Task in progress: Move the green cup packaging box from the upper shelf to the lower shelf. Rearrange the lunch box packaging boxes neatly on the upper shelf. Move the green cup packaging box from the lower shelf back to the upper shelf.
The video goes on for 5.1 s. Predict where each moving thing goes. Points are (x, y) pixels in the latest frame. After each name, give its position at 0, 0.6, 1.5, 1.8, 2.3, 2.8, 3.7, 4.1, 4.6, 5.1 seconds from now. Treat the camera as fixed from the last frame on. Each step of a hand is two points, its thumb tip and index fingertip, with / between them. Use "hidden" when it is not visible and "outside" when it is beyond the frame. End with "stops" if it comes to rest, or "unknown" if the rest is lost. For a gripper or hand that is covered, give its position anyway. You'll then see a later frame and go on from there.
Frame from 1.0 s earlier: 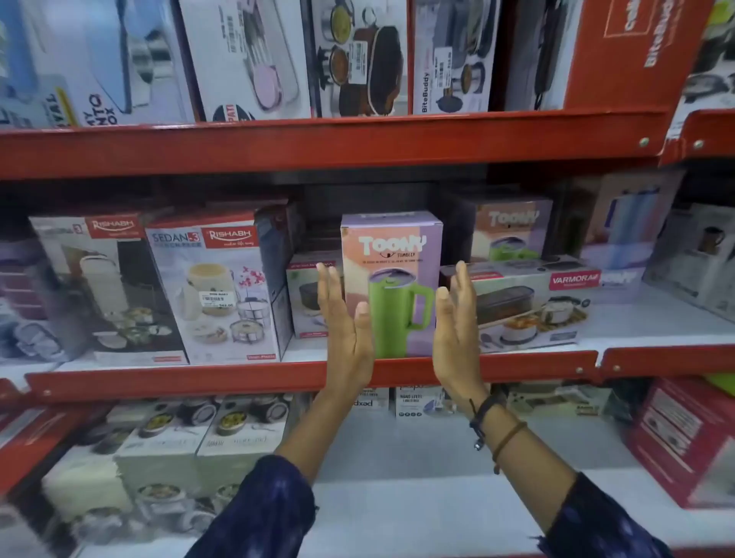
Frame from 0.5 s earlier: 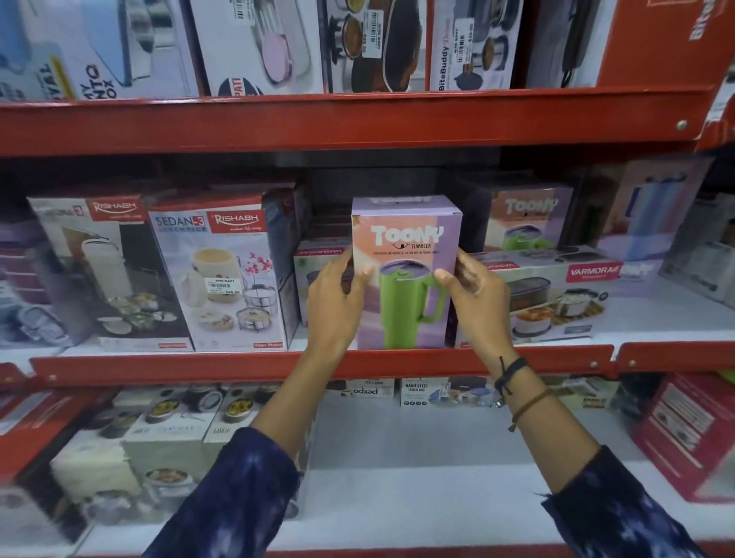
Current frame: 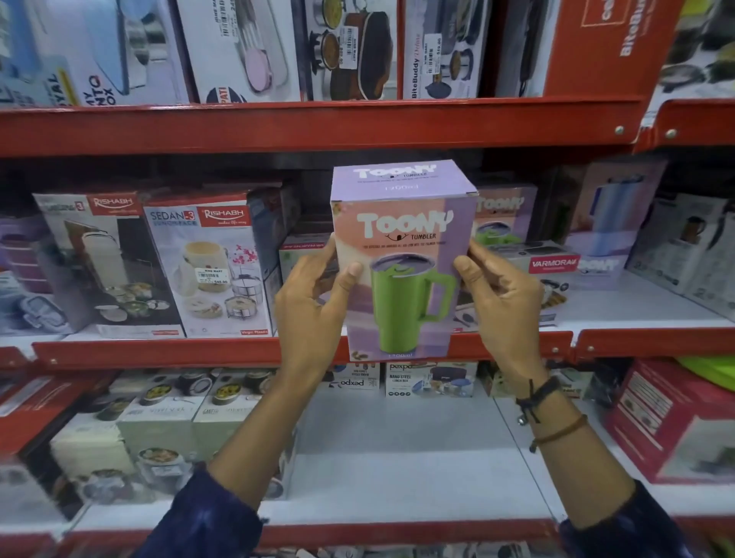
purple Toony green tumbler box: (401, 265) (439, 398) (438, 433) (439, 440) stops
white Varmora lunch box carton: (526, 282) (526, 282) (526, 282) (526, 282) (503, 285) (465, 289) (373, 272) (351, 288) (347, 294) (344, 295)
left hand: (355, 260)/(337, 237) (397, 417)/(386, 380) (402, 454)/(400, 426) (435, 390)/(429, 377) (437, 297)/(429, 284) (377, 297)/(363, 288) (311, 288)/(282, 261) (307, 304)/(275, 275) (323, 316)/(291, 288) (382, 401)/(378, 392)
right hand: (458, 261)/(475, 230) (491, 415)/(498, 379) (479, 449)/(475, 424) (521, 370)/(519, 348) (555, 298)/(561, 279) (546, 296)/(554, 271) (432, 285)/(450, 264) (400, 295)/(425, 272) (397, 303)/(419, 292) (477, 388)/(484, 377)

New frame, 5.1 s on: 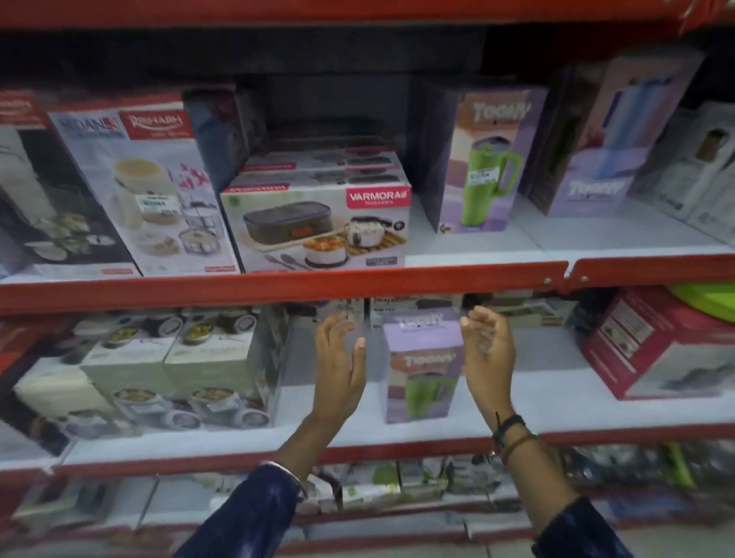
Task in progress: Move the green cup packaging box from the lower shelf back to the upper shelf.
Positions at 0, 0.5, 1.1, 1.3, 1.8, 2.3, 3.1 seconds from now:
purple Toony green tumbler box: (421, 368) (420, 366) (442, 364) (446, 324) (448, 294) (517, 184) (503, 184)
left hand: (361, 337)/(358, 327) (387, 390)/(376, 360) (394, 387)/(389, 360) (394, 350)/(388, 322) (396, 282)/(395, 267) (454, 206)/(437, 163) (471, 210)/(454, 163)
right hand: (463, 321)/(471, 310) (457, 389)/(454, 367) (487, 391)/(491, 368) (502, 346)/(512, 321) (510, 293)/(511, 269) (566, 218)/(601, 166) (538, 199)/(556, 172)

